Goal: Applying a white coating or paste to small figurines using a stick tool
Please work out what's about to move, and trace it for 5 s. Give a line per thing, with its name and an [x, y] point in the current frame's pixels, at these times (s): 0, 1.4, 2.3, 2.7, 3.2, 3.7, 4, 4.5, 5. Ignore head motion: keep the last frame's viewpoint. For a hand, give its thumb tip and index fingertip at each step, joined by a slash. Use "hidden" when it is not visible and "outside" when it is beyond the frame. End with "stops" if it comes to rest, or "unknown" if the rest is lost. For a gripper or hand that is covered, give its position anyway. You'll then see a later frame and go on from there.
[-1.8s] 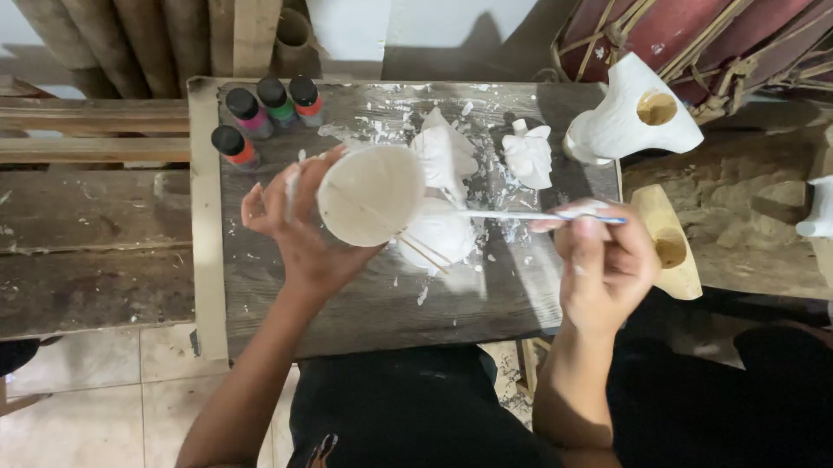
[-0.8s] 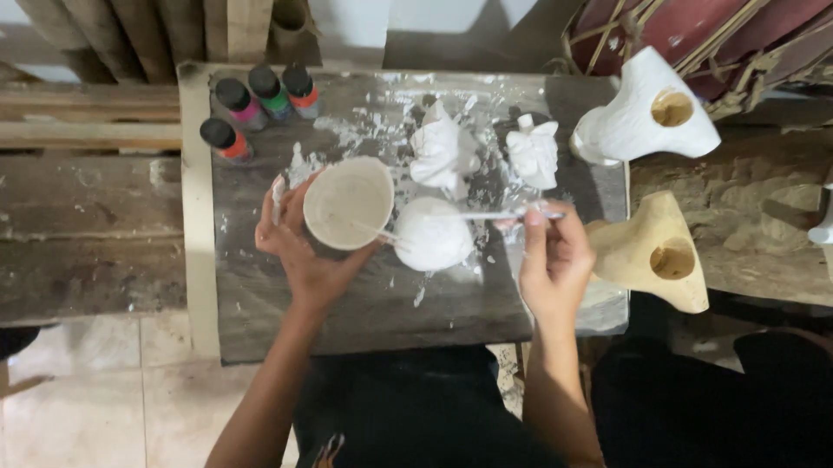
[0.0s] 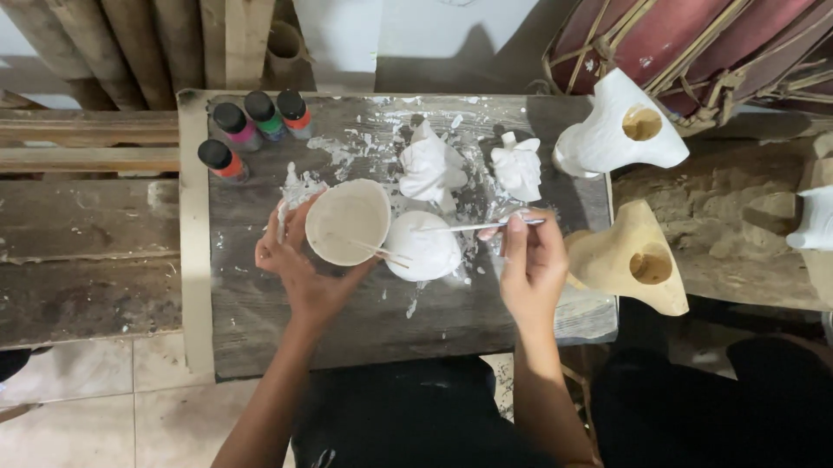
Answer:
white paper cup: [349, 222] [335, 231] [339, 228] [337, 225] [328, 225] [325, 226] [325, 224] [340, 247] [367, 239]
thin paintbrush: [482, 226] [503, 231] [484, 250] [484, 262] [510, 277] [509, 280] [514, 278] [532, 264] [416, 251]
left hand: [385, 258]/[316, 202] [367, 249]/[298, 211] [372, 253]/[306, 209] [372, 255]/[308, 209] [366, 250]/[295, 208] [364, 252]/[288, 211] [363, 256]/[288, 216] [365, 260]/[275, 236] [390, 260]/[336, 257]
right hand: [515, 216]/[505, 219] [548, 228]/[537, 229] [522, 248]/[510, 250] [522, 258]/[513, 261] [552, 281]/[541, 280] [545, 282]/[536, 283] [551, 279]/[539, 280] [585, 269]/[573, 269] [422, 260]/[411, 259]

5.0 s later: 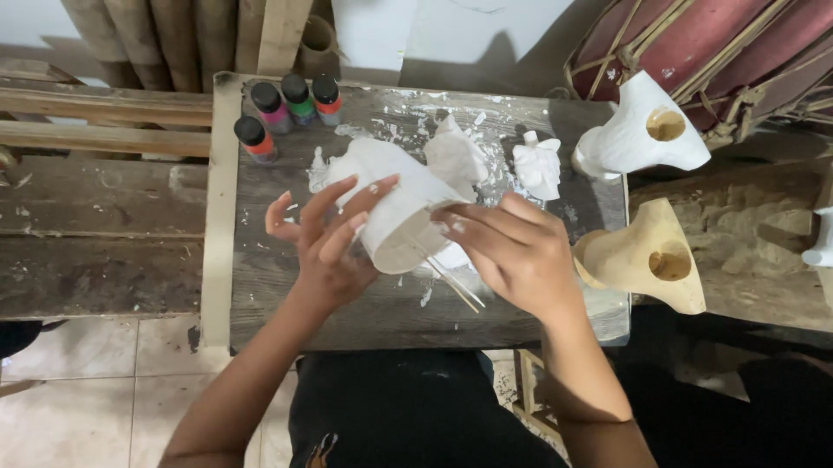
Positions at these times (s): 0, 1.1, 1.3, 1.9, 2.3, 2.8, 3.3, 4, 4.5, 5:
white paper cup: [394, 208] [371, 194] [356, 198] [351, 199] [342, 195] stops
thin paintbrush: [445, 216] [526, 218] [517, 224] [485, 231] [477, 228] [495, 242] [482, 248] [471, 228] [472, 218] [474, 231]
left hand: [413, 234]/[366, 220] [392, 228]/[329, 172] [385, 233]/[319, 183] [383, 228]/[319, 186] [377, 230]/[306, 190] [376, 229]/[301, 187] stops
right hand: [452, 224]/[440, 224] [584, 229]/[577, 234] [563, 230]/[553, 234] [523, 231]/[517, 234] [515, 228]/[507, 231] [532, 243]/[523, 243] [514, 248]/[504, 250] [505, 226]/[497, 226] [506, 214]/[496, 219] [513, 232]/[501, 234]

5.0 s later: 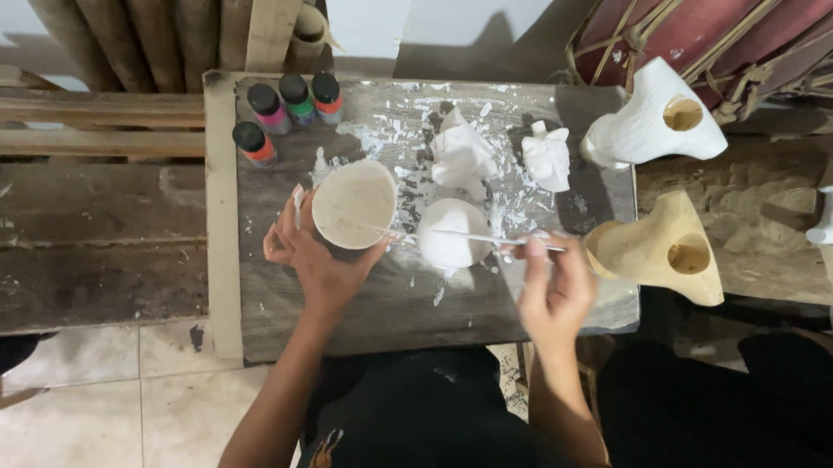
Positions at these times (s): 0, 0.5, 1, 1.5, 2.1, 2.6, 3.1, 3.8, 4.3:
thin paintbrush: [497, 239] [500, 229] [517, 211] [496, 199] [510, 211] [505, 231] [483, 258] [487, 270] [488, 276]
right hand: [540, 240]/[526, 242] [537, 223]/[524, 228] [557, 201]/[543, 208] [536, 187]/[523, 198] [550, 200]/[535, 204] [543, 223]/[530, 228] [516, 257]/[503, 260] [519, 273]/[504, 273] [515, 273]/[500, 277]

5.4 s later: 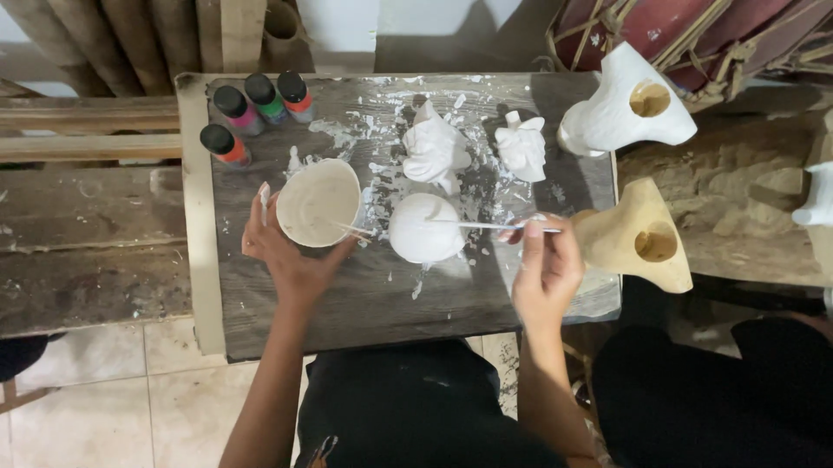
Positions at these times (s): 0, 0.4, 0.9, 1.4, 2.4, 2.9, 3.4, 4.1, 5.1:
white paper cup: [319, 203] [321, 206] [323, 207] [362, 213] [393, 183] [332, 200] [332, 204] [320, 202] [321, 203]
thin paintbrush: [495, 225] [505, 224] [510, 229] [488, 214] [506, 200] [530, 228] [493, 224] [516, 238] [521, 228]
left hand: [357, 235]/[273, 197] [357, 235]/[282, 200] [371, 243]/[282, 202] [382, 231]/[324, 192] [410, 192]/[322, 165] [362, 226]/[237, 199] [370, 230]/[273, 199] [364, 229]/[283, 206] [365, 241]/[281, 221]
right hand: [536, 221]/[519, 225] [547, 217]/[532, 222] [550, 219]/[536, 226] [526, 216]/[523, 221] [535, 211]/[520, 199] [581, 231]/[567, 233] [538, 220]/[530, 224] [562, 237]/[554, 239] [567, 224]/[556, 227]

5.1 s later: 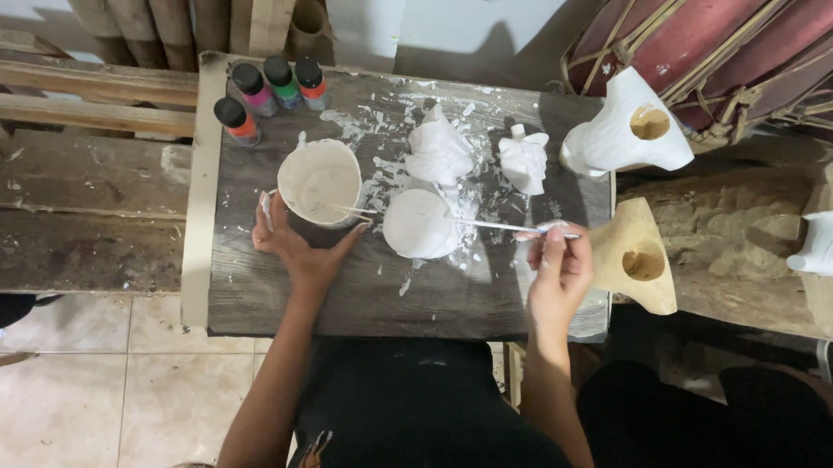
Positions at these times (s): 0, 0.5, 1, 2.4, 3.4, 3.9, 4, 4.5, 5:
thin paintbrush: [513, 227] [511, 227] [508, 232] [471, 260] [494, 263] [523, 244] [499, 249] [501, 239] [503, 243]
left hand: [360, 228]/[280, 196] [363, 222]/[269, 200] [368, 231]/[269, 209] [400, 251]/[306, 223] [397, 252]/[308, 226] [387, 253]/[310, 239] [389, 254]/[312, 238] [388, 254]/[313, 243] [361, 281]/[361, 276]
right hand: [557, 228]/[547, 229] [553, 228]/[540, 231] [551, 233]/[539, 237] [494, 268]/[483, 268] [533, 274]/[520, 274] [580, 268]/[564, 255] [546, 265]/[530, 260] [556, 248]/[536, 242] [567, 248]/[547, 250]

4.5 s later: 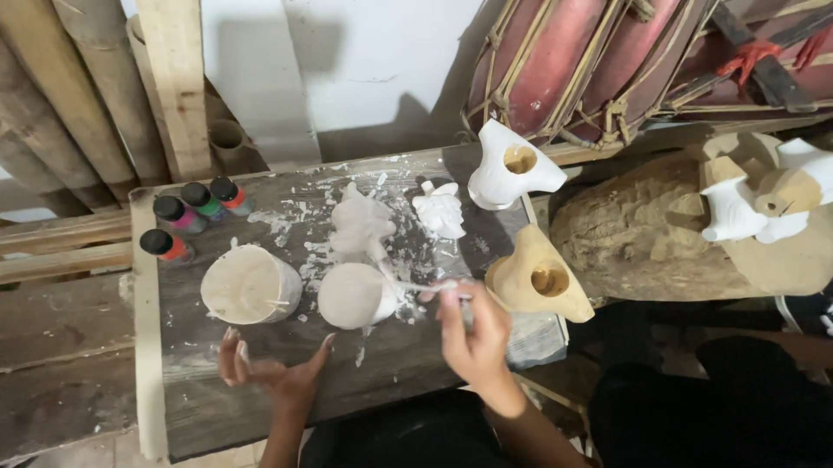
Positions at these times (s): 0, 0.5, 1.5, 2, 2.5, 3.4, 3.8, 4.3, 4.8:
thin paintbrush: [429, 289] [435, 291] [385, 264] [321, 250] [277, 258] [228, 298] stops
left hand: [328, 331]/[241, 344] [309, 365]/[306, 360] [296, 351]/[301, 341] [310, 347]/[312, 347] [321, 349]/[317, 347] [369, 359]/[328, 324] [366, 358]/[329, 325] [364, 355]/[329, 322] [355, 348]/[320, 315]
right hand: [447, 294]/[431, 292] [464, 289]/[451, 294] [418, 270]/[407, 269] [316, 243]/[310, 250] [268, 275]/[262, 251] [402, 314]/[389, 283] [403, 320]/[391, 285] [398, 316]/[383, 282] [391, 316]/[381, 282]

